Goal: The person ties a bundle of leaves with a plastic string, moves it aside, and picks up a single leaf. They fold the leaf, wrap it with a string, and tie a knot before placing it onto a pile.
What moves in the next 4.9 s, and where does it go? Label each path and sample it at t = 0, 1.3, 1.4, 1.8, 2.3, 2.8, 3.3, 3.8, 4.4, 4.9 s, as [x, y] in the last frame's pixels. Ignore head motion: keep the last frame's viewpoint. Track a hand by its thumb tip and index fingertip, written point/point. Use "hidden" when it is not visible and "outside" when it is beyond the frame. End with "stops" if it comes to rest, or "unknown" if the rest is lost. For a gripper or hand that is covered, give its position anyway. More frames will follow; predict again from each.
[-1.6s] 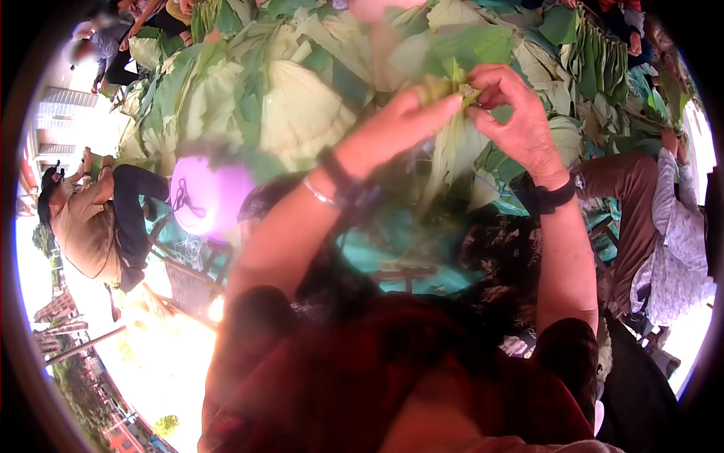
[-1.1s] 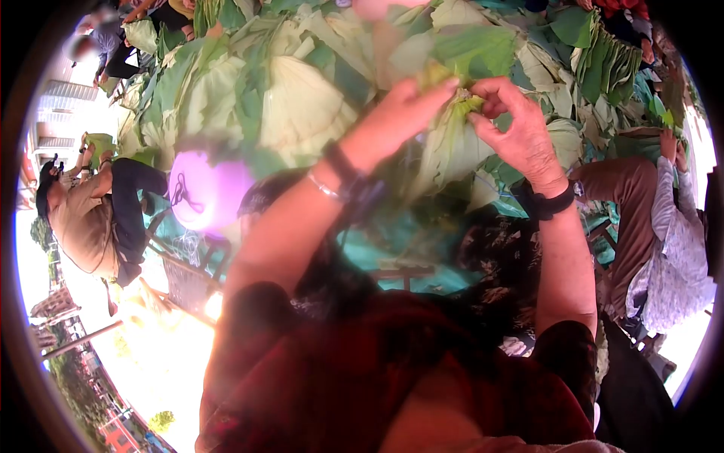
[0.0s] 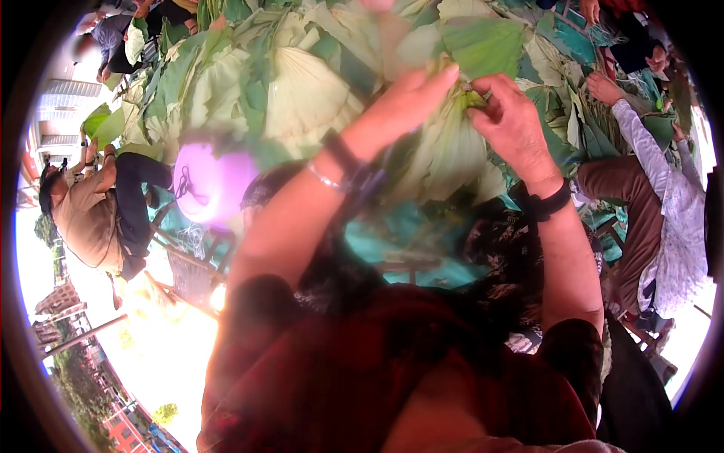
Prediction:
large folded lotus leaf: [450, 153] [452, 161] [453, 162] [449, 153] [437, 148] [476, 54] [460, 70] [404, 22] [512, 72] [501, 71]
white plastic string: hidden hidden hidden hidden [461, 104] [440, 102] [431, 154] [433, 117] [568, 91] [648, 91]
left hand: [455, 73]/[461, 78] [461, 77]/[472, 96] [462, 77]/[476, 94] [462, 77]/[460, 98] [454, 134]/[454, 113] [422, 62]/[435, 100] [430, 86]/[443, 81] [396, 65]/[390, 34] [433, 84]/[443, 69] [424, 116]/[432, 80]
right hand: [479, 109]/[475, 86] [473, 115]/[471, 88] [475, 119]/[469, 95] [472, 126]/[472, 107] [470, 122]/[468, 93] [512, 87]/[519, 63] [454, 130]/[446, 104] [467, 98]/[459, 93] [570, 81]/[547, 68] [632, 92]/[619, 86]

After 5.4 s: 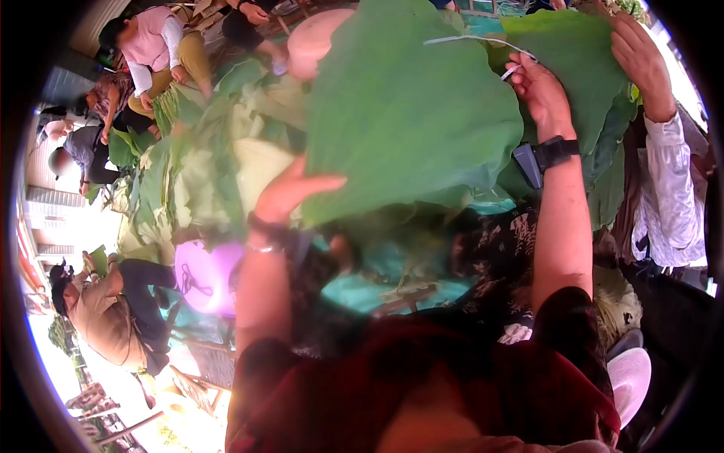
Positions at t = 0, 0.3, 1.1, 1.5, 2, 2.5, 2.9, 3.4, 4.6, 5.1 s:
large folded lotus leaf: [407, 119] [382, 123] [436, 158] [489, 271] [502, 236] stops
white plastic string: [498, 43] [442, 80] [410, 170] [484, 252] [453, 259] [476, 276] [482, 268] [469, 264] [464, 260] [479, 276]
left hand: [342, 180]/[346, 148] [341, 175]/[345, 150] [421, 220]/[435, 178] [484, 313]/[503, 280] [415, 279]/[416, 274] [452, 288]/[433, 285] [517, 262]/[516, 240] [423, 257]/[419, 244] [453, 279]/[449, 272] [429, 269]/[429, 267]
right hand: [522, 54]/[511, 55] [461, 75]/[451, 84] [435, 161]/[432, 148] [508, 257]/[504, 244] [457, 266]/[457, 259] [445, 283]/[446, 269] [463, 279]/[457, 280] [464, 270]/[456, 274] [467, 279]/[456, 274] [484, 282]/[472, 276]

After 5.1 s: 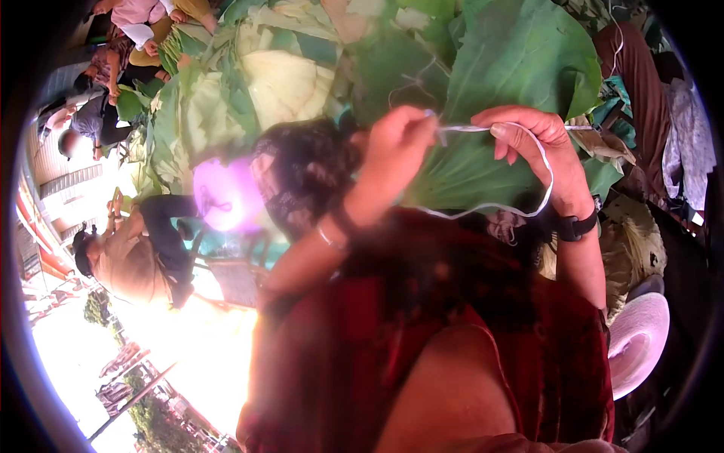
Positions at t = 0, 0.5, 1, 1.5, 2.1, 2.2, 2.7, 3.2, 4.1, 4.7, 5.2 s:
large folded lotus leaf: [515, 96] [515, 96] [515, 96] [515, 96] [515, 96] [515, 96] [515, 96] [515, 96] [508, 101] [504, 101] [461, 57]
white plastic string: [492, 129] [469, 107] [466, 112] [437, 145] [450, 134] [452, 131] [448, 132] [450, 123] [496, 132] [484, 128] [387, 30]
left hand: [435, 121]/[436, 122] [428, 133]/[430, 124] [433, 127]/[438, 114] [421, 148]/[427, 140] [450, 143]/[458, 111] [448, 140]/[455, 106] [450, 133]/[454, 120] [438, 122]/[441, 115] [466, 137]/[431, 71] [449, 140]/[432, 87] [385, 70]/[383, 47]
right hand: [497, 128]/[483, 125] [471, 110]/[459, 111] [455, 135]/[445, 127] [459, 148]/[453, 141] [476, 133]/[469, 124] [476, 130]/[472, 121] [476, 131]/[466, 123] [486, 151]/[483, 141] [583, 126]/[593, 108] [563, 127]/[559, 106] [579, 49]/[586, 19]

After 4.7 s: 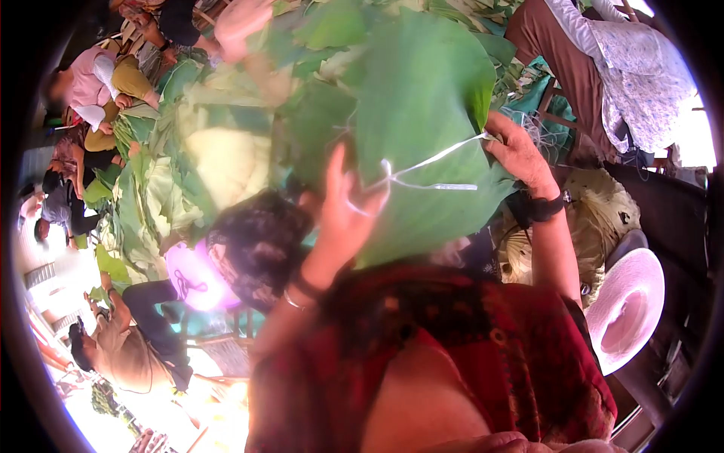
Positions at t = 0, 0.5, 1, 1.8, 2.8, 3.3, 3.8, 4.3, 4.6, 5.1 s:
large folded lotus leaf: [428, 130] [371, 104] [372, 66] stops
white plastic string: [402, 174] [306, 110] [269, 123] [298, 125] stops
bunch of strung lotus leaves: hidden hidden hidden hidden hidden [335, 80] [335, 80] [345, 65] [351, 60] [351, 57]
left hand: [376, 192]/[347, 148] [296, 151]/[291, 128] [263, 131]/[266, 125] [339, 170]/[332, 158] [328, 118]/[321, 106] [342, 129]/[337, 120] [350, 153]/[345, 142] [353, 149]/[350, 132] [353, 146]/[350, 130] [356, 151]/[355, 135]
right hand: [486, 140]/[478, 120] [476, 63]/[477, 27] [439, 101]/[433, 88] [424, 97]/[419, 88] [441, 90]/[443, 84] [379, 37]/[372, 23] [403, 65]/[401, 57] [379, 58]/[381, 45] stops

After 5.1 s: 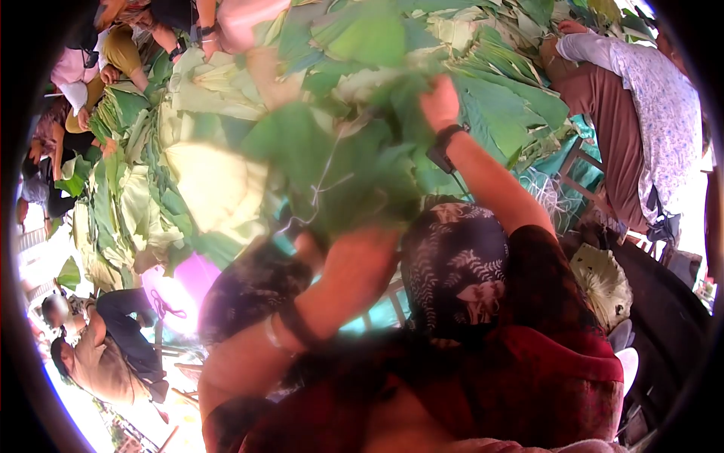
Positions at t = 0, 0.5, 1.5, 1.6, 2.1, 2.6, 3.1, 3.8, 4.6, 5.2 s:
bunch of strung lotus leaves: [402, 108] [404, 107] [394, 103] [395, 104] [395, 104] [394, 106] [397, 107] [419, 123] hidden [197, 441]
left hand: [395, 261]/[397, 239] [392, 261]/[396, 241] [389, 262]/[391, 244] [390, 263]/[392, 245] [390, 267]/[391, 250] [385, 268]/[390, 249] [390, 269]/[387, 258] [428, 193]/[413, 162] [338, 126]/[260, 76] [192, 150]/[271, 129]
right hand: [426, 93]/[428, 81] [438, 90]/[441, 80] [427, 82]/[428, 65] [429, 88]/[429, 70] [428, 91]/[424, 68] [426, 91]/[427, 73] [430, 86]/[434, 73] [497, 110]/[500, 92] [472, 32]/outside [276, 158]/[278, 101]

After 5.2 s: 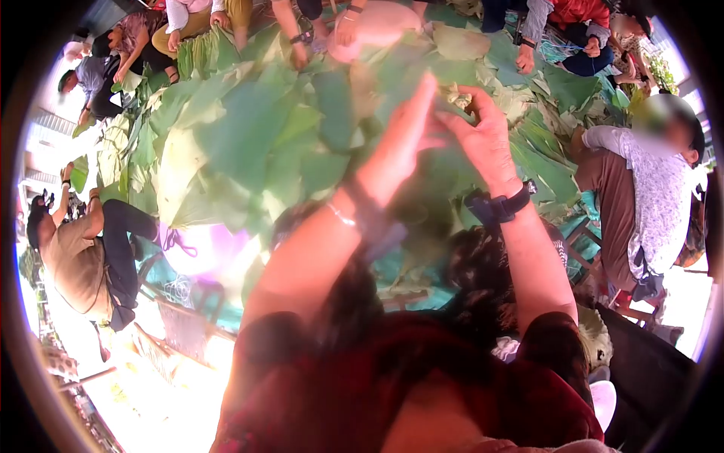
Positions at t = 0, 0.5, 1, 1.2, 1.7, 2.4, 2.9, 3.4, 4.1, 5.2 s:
bunch of strung lotus leaves: [436, 170] [438, 171] [443, 152] [422, 158] [408, 135] [434, 167] [445, 178] [439, 176] [437, 163] [433, 155]
folded green lotus leaf: hidden hidden [480, 119] [480, 115] [483, 105] [489, 185] stops
dark green lotus leaf: hidden hidden hidden hidden hidden hidden hidden hidden [466, 153] [476, 169]
left hand: [427, 80]/[443, 102] [424, 90]/[451, 99] [412, 92]/[422, 101] [374, 82]/[391, 88] [351, 76]/[364, 78] [421, 100]/[431, 114] [434, 112]/[444, 111] [463, 135]/[456, 103] [444, 104]/[443, 105] [441, 104]/[444, 101]
right hand: [445, 115]/[455, 90] [442, 116]/[453, 92] [516, 90]/[503, 96] [535, 85]/[521, 92] [560, 85]/[543, 88] [452, 101]/[446, 98] [451, 123]/[447, 103] [451, 106]/[451, 100] [464, 96]/[454, 89] [480, 105]/[472, 99]

